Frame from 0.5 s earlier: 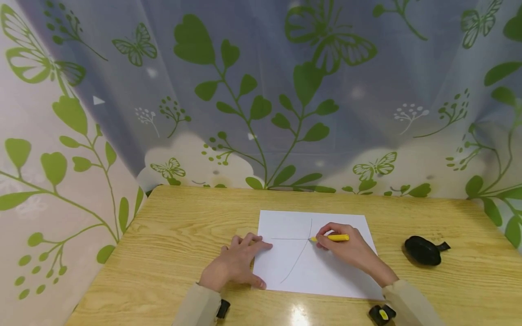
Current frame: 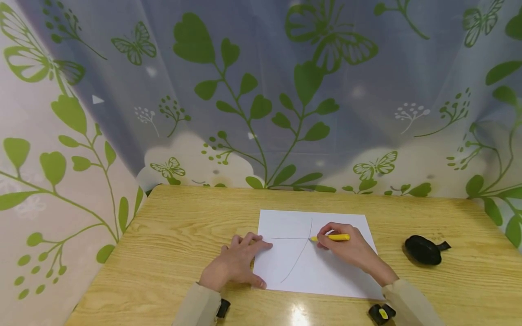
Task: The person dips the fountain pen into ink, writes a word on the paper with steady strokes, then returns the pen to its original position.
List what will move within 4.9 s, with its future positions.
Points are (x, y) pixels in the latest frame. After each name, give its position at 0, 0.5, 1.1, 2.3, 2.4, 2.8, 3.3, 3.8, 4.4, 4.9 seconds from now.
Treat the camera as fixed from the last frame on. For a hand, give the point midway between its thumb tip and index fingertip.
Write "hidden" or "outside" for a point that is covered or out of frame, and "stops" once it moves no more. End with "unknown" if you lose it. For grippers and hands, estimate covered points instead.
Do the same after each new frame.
yellow fountain pen: (330, 238) (335, 241) (340, 249) (352, 259) (352, 260) (354, 262) (359, 265) (364, 269) (370, 273) (386, 263)
right hand: (315, 233) (319, 237) (322, 245) (331, 255) (332, 256) (334, 257) (338, 261) (343, 266) (349, 267) (363, 253)

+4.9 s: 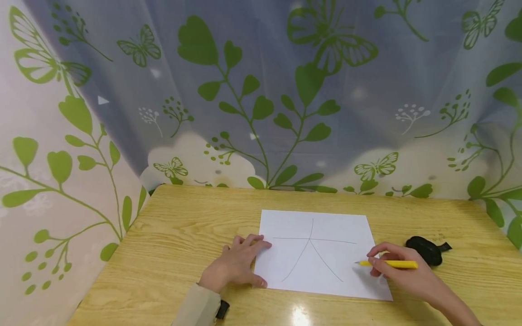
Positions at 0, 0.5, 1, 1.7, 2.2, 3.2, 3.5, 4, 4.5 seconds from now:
yellow fountain pen: (387, 264) (395, 256) (393, 259) (401, 264) (426, 262) (456, 261) (454, 262) stops
right hand: (363, 253) (372, 246) (380, 249) (391, 254) (416, 253) (447, 251) (445, 254) (442, 254) (448, 243)

